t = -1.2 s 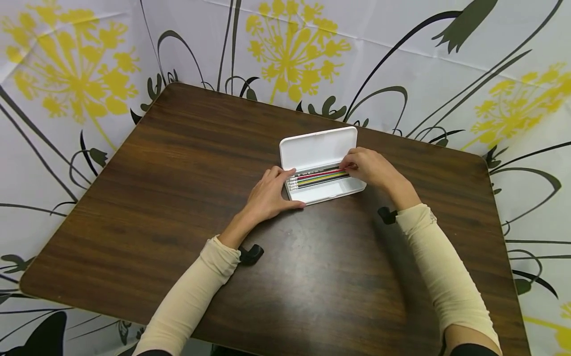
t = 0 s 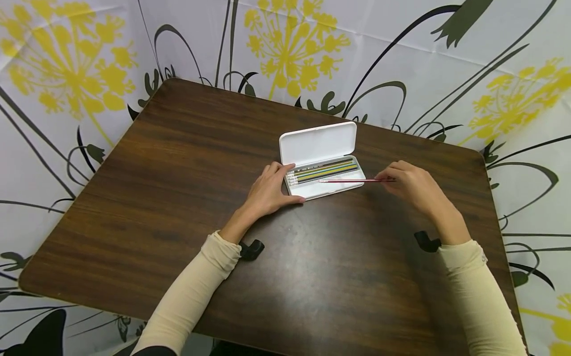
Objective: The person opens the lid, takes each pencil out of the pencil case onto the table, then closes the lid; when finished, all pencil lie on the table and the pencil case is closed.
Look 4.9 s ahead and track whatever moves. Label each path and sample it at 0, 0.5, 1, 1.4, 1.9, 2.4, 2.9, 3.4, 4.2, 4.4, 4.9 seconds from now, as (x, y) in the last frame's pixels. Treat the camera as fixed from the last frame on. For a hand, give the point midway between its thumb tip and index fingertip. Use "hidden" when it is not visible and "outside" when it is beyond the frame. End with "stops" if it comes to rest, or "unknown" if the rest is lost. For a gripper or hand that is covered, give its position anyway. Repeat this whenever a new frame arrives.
red pencil: (357, 181) (371, 199) (364, 210) stops
teal pencil: (325, 172) (325, 172) (325, 172) (325, 172) (325, 172) (325, 172) (323, 171) (323, 166) (348, 152) (368, 154) (389, 162)
right hand: (367, 183) (383, 203) (375, 212) (374, 204) (357, 160) (327, 168) (325, 170) (324, 170) (352, 155) (370, 158) (394, 169)

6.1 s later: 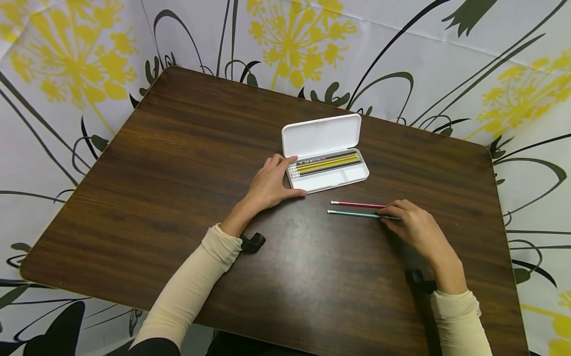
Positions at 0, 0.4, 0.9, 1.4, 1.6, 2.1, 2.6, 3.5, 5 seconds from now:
yellow pencil: (327, 163) (327, 163) (327, 163) (327, 163) (325, 166) (325, 164) (337, 153) (403, 174) (371, 195)
right hand: (369, 216) (352, 178) (323, 166) (326, 167) (327, 168) (328, 167) (344, 155) (403, 179) (359, 163)

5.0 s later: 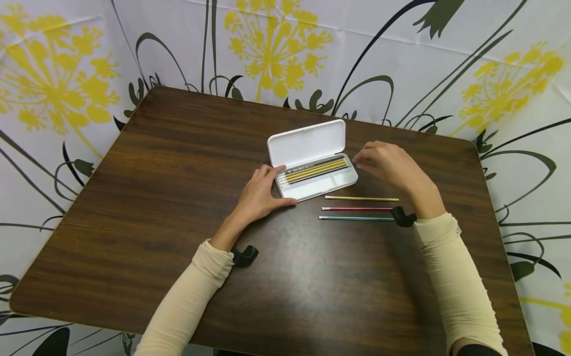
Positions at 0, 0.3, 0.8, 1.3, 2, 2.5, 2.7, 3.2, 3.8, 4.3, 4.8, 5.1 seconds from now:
black patterned pencil: (313, 164) (313, 164) (313, 164) (312, 169) (317, 161) (369, 169) (385, 169) (373, 188) (361, 204) stops
right hand: (345, 167) (328, 162) (318, 166) (314, 169) (325, 163) (372, 174) (387, 176) (378, 193) (366, 204) (364, 195) (335, 170) (329, 172)

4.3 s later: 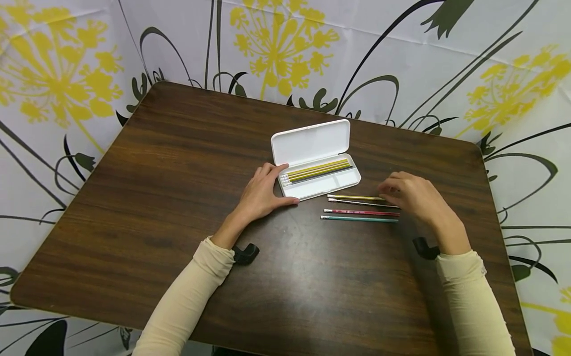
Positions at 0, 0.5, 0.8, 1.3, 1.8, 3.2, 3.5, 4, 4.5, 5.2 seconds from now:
black and silver pencil: (319, 175) (319, 175) (319, 175) (318, 176) (317, 176) (387, 184) (377, 192) (365, 205) (362, 207) (360, 207)
right hand: (367, 195) (339, 170) (332, 171) (331, 172) (331, 173) (402, 191) (395, 198) (384, 208) (378, 210) (359, 189)

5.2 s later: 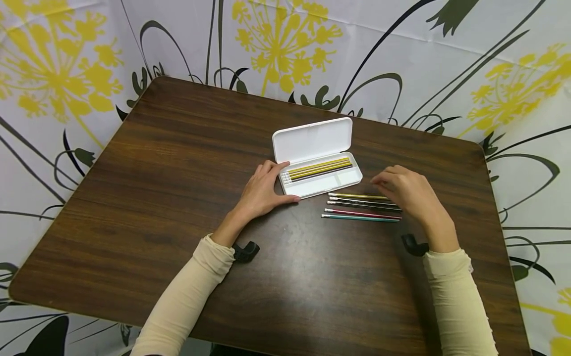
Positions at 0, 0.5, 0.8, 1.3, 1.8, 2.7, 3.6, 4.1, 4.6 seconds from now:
yellow pencil: (319, 165) (319, 165) (319, 165) (317, 166) (318, 167) (328, 166) (380, 189) (365, 205) (364, 205)
right hand: (361, 188) (331, 165) (329, 166) (326, 166) (325, 166) (344, 166) (391, 196) (376, 209) (378, 211)

